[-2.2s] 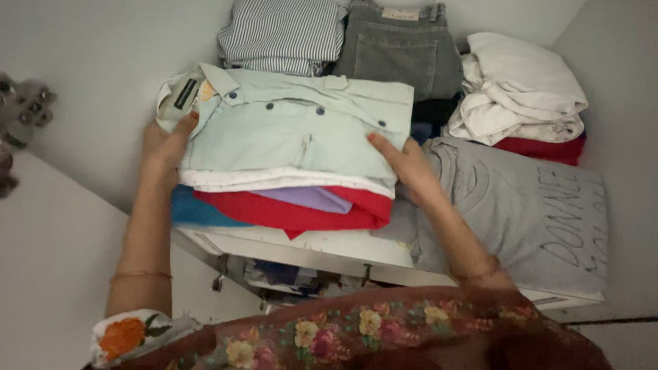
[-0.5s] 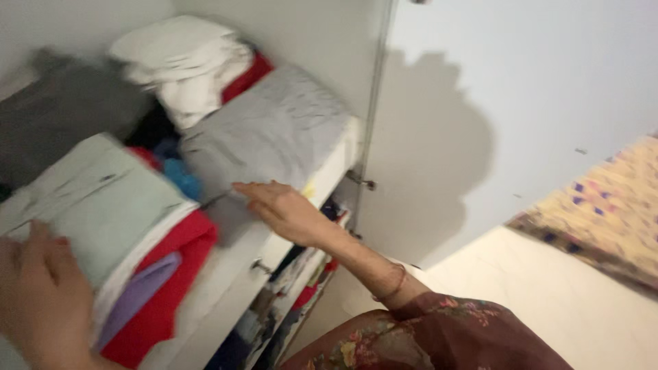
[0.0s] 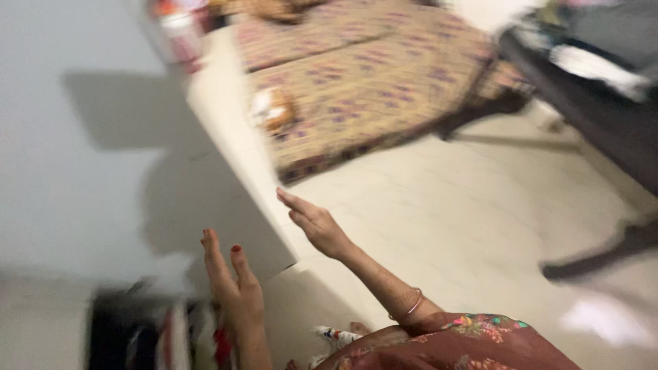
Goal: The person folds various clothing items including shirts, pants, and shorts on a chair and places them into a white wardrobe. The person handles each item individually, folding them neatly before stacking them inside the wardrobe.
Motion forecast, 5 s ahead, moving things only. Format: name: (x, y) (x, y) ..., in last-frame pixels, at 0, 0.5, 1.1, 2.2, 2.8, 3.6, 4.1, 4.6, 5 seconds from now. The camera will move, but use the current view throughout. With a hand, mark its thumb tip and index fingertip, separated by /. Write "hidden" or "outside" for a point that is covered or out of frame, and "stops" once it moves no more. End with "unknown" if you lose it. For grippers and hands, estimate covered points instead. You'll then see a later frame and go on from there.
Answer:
left hand: (237, 246)/(209, 231) (472, 165)/(460, 154) (572, 103)/(564, 102) outside outside outside outside outside (645, 56)/outside
right hand: (292, 213)/(281, 190) (535, 190)/(533, 174) (655, 135)/(642, 134) outside outside outside outside outside outside

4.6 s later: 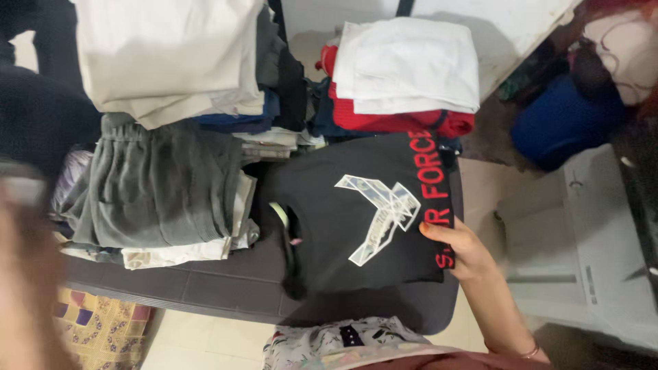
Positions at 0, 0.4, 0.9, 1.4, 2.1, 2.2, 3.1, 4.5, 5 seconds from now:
folded grey and navy shirts: (31, 139) (162, 196) stops
black Air Force sweatshirt: (365, 214) (385, 248) (414, 240) (414, 240) (414, 240) (414, 240) (414, 240) outside outside
folded white trousers and red sweater: (403, 74) (403, 74) (403, 74) (401, 71) (391, 64) (391, 68) (373, 256) (362, 278) (340, 293)
left hand: (55, 247)/(32, 214) (194, 238)/(192, 204) (241, 229)/(213, 202) (331, 215)/(316, 186) (364, 135)/(388, 138) (353, 121)/(386, 123) (324, 233)/(327, 230) (309, 287)/(286, 287) (291, 324)/(287, 313)
right hand: (424, 227)/(419, 216) (420, 277)/(417, 268) (447, 235)/(453, 232) (467, 81)/(464, 90) (440, 51)/(434, 48) (438, 62)/(432, 59) (430, 283)/(423, 275) (403, 283)/(409, 280) (382, 286)/(382, 270)

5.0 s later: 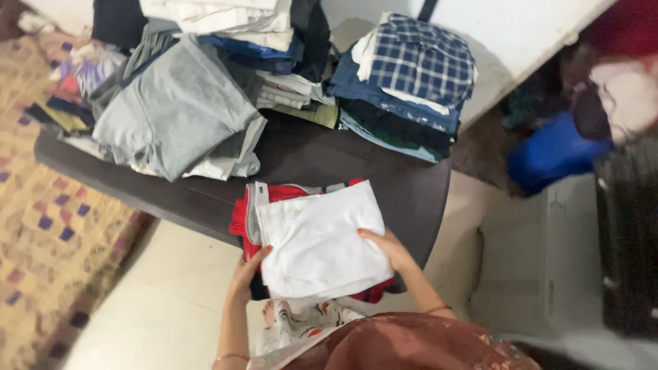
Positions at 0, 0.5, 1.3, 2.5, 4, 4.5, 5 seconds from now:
black Air Force sweatshirt: (258, 288) (266, 345) outside hidden hidden hidden hidden
folded white trousers and red sweater: (319, 242) (308, 264) outside hidden hidden hidden hidden
left hand: (269, 249)/(267, 245) (263, 298)/(247, 291) outside unknown
right hand: (359, 232)/(362, 225) (343, 238)/(343, 220) outside unknown

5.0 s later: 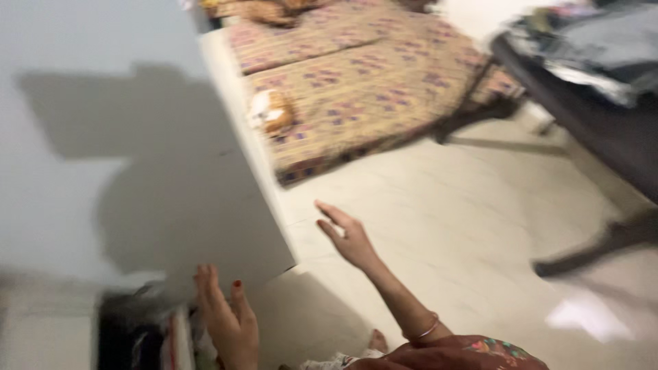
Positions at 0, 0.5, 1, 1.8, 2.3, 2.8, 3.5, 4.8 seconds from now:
left hand: (235, 280)/(207, 265) (501, 205)/(491, 191) (565, 138)/(559, 129) (653, 70)/(646, 67) outside outside outside outside
right hand: (321, 221)/(318, 202) (556, 228)/(544, 215) (632, 170)/(609, 169) outside outside outside outside outside

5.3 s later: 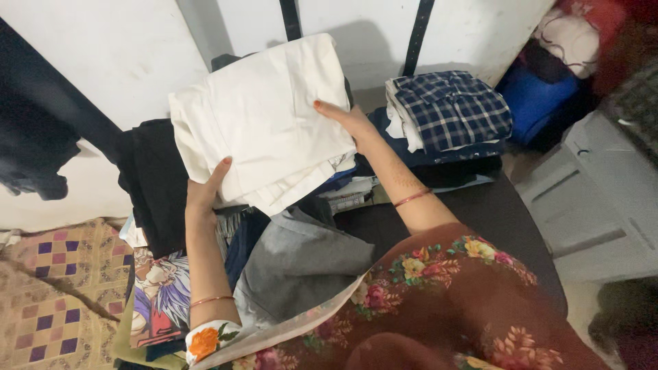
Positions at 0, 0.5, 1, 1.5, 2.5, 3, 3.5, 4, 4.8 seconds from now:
folded cream and dark grey trousers: (265, 121) (237, 122) (257, 123) (255, 127) (254, 124) (242, 112) (245, 108) (228, 107) outside
left hand: (229, 161)/(209, 157) (210, 166)/(206, 171) (211, 159)/(208, 162) (209, 164)/(210, 170) (204, 161)/(204, 162) (196, 136)/(190, 124) (192, 132)/(195, 122) (169, 151)/(165, 128) outside
right hand: (318, 106)/(340, 108) (276, 105)/(316, 78) (322, 96)/(347, 104) (351, 120)/(355, 148) (321, 78)/(325, 92) (303, 69)/(327, 90) (312, 70)/(312, 92) (316, 68)/(336, 76) (360, 306)/(335, 267)

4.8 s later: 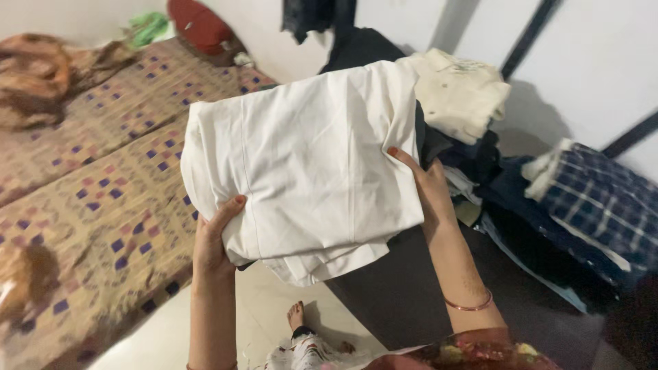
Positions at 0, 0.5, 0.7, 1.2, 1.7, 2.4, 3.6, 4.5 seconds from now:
folded cream and dark grey trousers: (306, 170) outside outside outside hidden hidden hidden hidden
left hand: (239, 201)/(235, 177) outside outside unknown
right hand: (393, 154)/(398, 150) (121, 320)/(144, 280) outside outside unknown

